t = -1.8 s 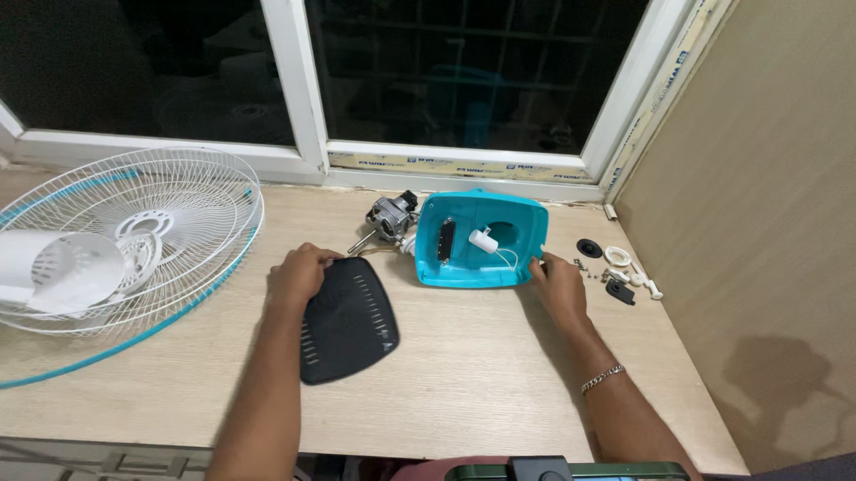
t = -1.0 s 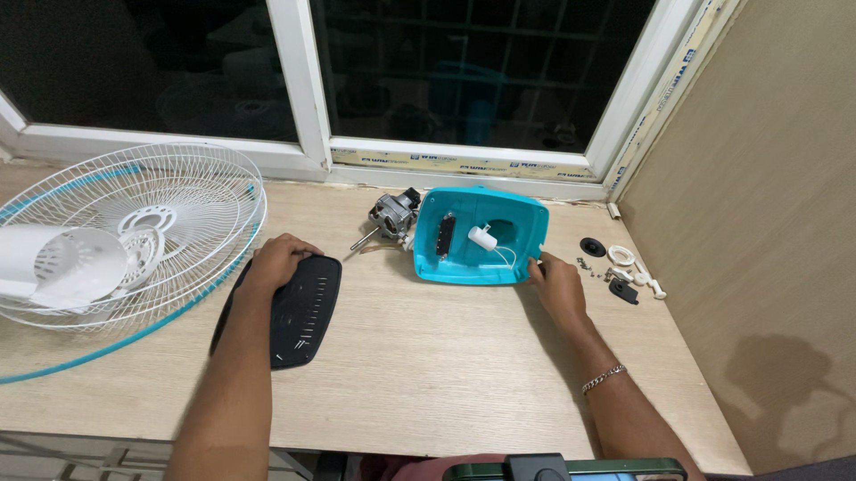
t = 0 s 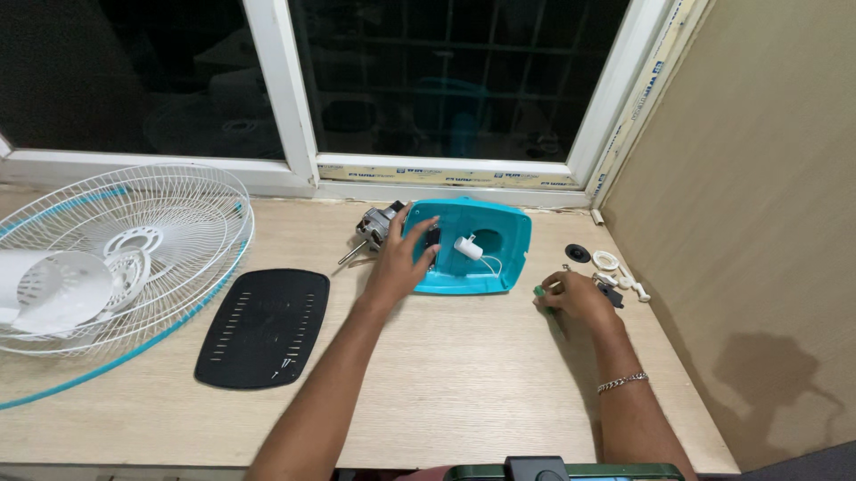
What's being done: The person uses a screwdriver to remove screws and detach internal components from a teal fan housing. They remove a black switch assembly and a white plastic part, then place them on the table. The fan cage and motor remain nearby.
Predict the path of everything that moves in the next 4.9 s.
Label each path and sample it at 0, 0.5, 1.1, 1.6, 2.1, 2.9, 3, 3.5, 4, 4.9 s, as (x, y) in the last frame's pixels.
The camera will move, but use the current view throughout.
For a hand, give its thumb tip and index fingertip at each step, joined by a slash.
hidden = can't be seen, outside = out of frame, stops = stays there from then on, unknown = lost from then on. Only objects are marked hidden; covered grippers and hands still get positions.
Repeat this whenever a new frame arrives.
green-handled screwdriver: (546, 302) (556, 246) (470, 256) (470, 263) (469, 266) (454, 271) (453, 270) (443, 264) (444, 264) (459, 268)
left hand: (439, 248)/(437, 219) (446, 252)/(438, 229) (444, 256)/(440, 238) (441, 253)/(437, 237) (440, 252)/(435, 237) (439, 252)/(437, 238) (439, 253)/(436, 238) (435, 250)/(432, 235) (443, 256)/(435, 239) (442, 251)/(439, 238)
right hand: (540, 301)/(546, 287) (569, 235)/(563, 240) (478, 260)/(482, 250) (465, 269)/(471, 259) (461, 272)/(471, 260) (445, 277)/(449, 268) (447, 275)/(448, 266) (442, 283)/(443, 273) (443, 283)/(442, 272) (455, 278)/(459, 257)

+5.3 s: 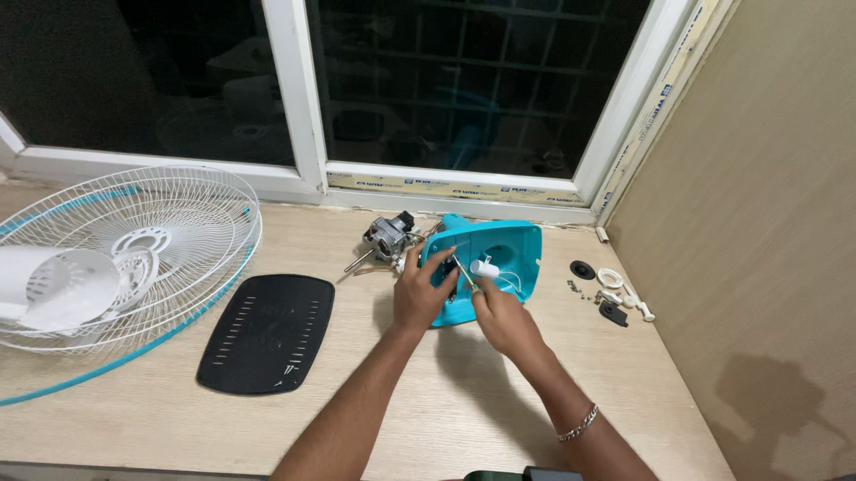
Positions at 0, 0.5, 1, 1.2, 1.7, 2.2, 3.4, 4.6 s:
green-handled screwdriver: (471, 281) (474, 290) (470, 285) (470, 284) (475, 268) (464, 262) (469, 266) hidden
left hand: (458, 272)/(451, 249) (456, 269)/(430, 233) (457, 268)/(428, 234) (457, 268)/(429, 235) (459, 267)/(433, 236) (452, 266)/(423, 232) (453, 270)/(425, 236) (454, 277)/(433, 240)
right hand: (476, 291)/(476, 281) (476, 278)/(458, 288) (473, 277)/(456, 284) (473, 277)/(456, 282) (479, 272)/(473, 275) (463, 265)/(471, 270) (462, 262)/(467, 261) (466, 262)/(459, 261)

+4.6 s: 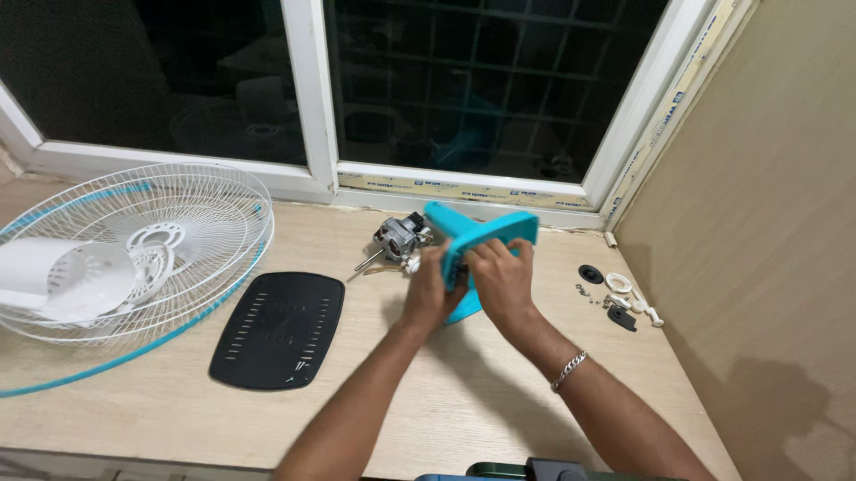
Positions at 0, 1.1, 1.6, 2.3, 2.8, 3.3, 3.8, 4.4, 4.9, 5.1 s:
green-handled screwdriver: hidden (516, 280) (511, 266) (532, 297) (495, 296) (473, 314) (496, 289) (505, 261) (481, 281) (483, 279)
left hand: (463, 275)/(445, 238) (439, 259)/(430, 235) (447, 263)/(437, 235) (447, 265)/(438, 239) (452, 269)/(442, 241) (452, 269)/(443, 242) (454, 266)/(448, 242) (458, 265)/(452, 246) (451, 263)/(451, 246) (452, 261)/(449, 247)
right hand: (477, 261)/(470, 259) (503, 261)/(502, 249) (504, 263)/(501, 268) (512, 274)/(514, 277) (490, 295)/(489, 289) (473, 326)/(455, 299) (487, 297)/(488, 289) (503, 258)/(506, 255) (466, 284)/(477, 275) (472, 280)/(479, 272)

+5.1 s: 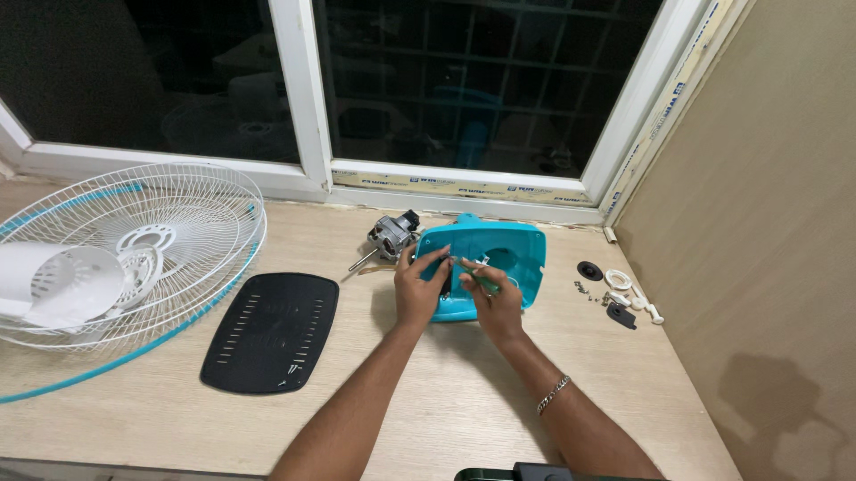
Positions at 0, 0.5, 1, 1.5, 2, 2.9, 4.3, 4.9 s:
green-handled screwdriver: (480, 279) (481, 278) (483, 277) (471, 276) (458, 274) stops
right hand: (469, 280)/(476, 272) (467, 278)/(479, 271) (470, 276)/(481, 269) (457, 275)/(469, 261) (457, 285)/(451, 276) (447, 296)/(447, 279) (458, 289)/(455, 276) (451, 293)/(452, 279)

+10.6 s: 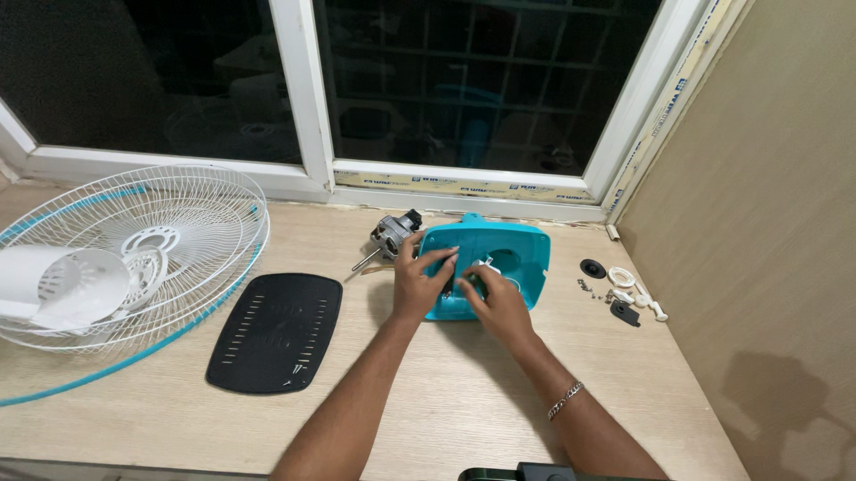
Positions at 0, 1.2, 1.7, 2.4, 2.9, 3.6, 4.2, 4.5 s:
green-handled screwdriver: (472, 282) (457, 287) (457, 290) (458, 289) (442, 300) (463, 306) (491, 282) (528, 279)
small metal screw: hidden hidden hidden hidden (325, 280) (325, 293) (324, 306) (324, 306)
left hand: (455, 261)/(453, 249) (456, 252)/(437, 255) (452, 247)/(436, 250) (456, 252)/(436, 256) (329, 282)/(326, 275) (332, 277)/(328, 265) (446, 302)/(443, 275) (468, 283)/(466, 267)
right hand: (458, 285)/(465, 275) (447, 294)/(455, 284) (448, 296)/(455, 287) (444, 294)/(456, 284) (430, 303)/(440, 296) (455, 313)/(452, 307) (488, 282)/(481, 272) (528, 273)/(520, 277)

